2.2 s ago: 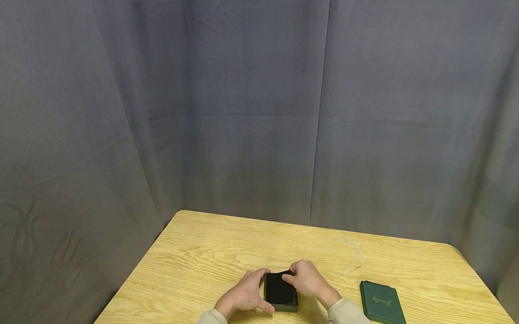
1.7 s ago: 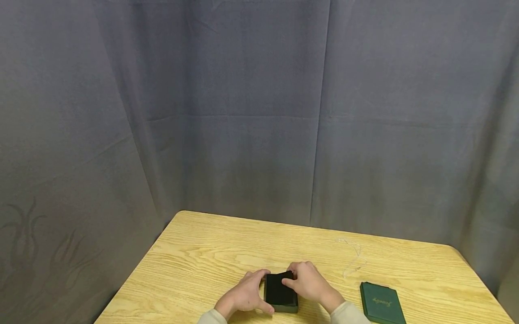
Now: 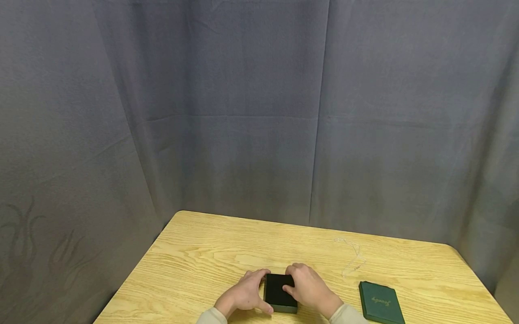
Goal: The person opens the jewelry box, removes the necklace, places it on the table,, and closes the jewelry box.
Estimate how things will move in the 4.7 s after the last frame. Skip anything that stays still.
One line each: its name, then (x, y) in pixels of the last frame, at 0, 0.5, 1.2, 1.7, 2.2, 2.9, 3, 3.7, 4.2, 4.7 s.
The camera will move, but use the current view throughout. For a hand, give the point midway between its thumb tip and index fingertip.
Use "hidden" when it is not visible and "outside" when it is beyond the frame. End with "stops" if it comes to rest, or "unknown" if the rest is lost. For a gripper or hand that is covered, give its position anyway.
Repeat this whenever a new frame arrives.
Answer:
right hand: (284, 276) (285, 277) (285, 281) (283, 285) (282, 288) (282, 289) (282, 288) (296, 271) (311, 270) (323, 269)

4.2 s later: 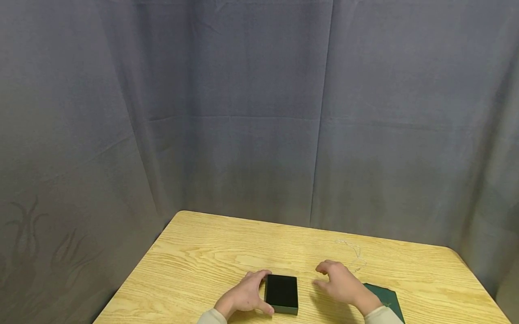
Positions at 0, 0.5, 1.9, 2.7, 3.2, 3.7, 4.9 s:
green jewelry box lid with gold lettering: (386, 300) (386, 300) (386, 300) (378, 303) (379, 303) (376, 302) (343, 290)
right hand: (311, 271) (324, 270) (362, 284) (372, 292) (376, 296) (372, 296) (338, 282)

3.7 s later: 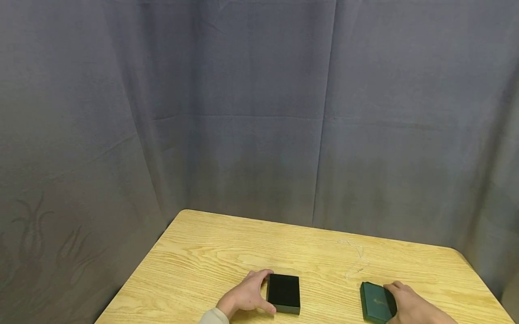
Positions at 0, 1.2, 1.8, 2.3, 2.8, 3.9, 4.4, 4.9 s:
green jewelry box lid with gold lettering: (379, 302) (345, 290) (328, 284) (318, 282) (306, 282) (286, 284) (285, 286) (281, 286)
green jewelry box base: (284, 298) (284, 299) (284, 299) (284, 299) (283, 300) (283, 309) stops
right hand: (374, 296) (341, 282) (326, 277) (316, 274) (306, 274) (288, 277) (286, 277) (283, 278)

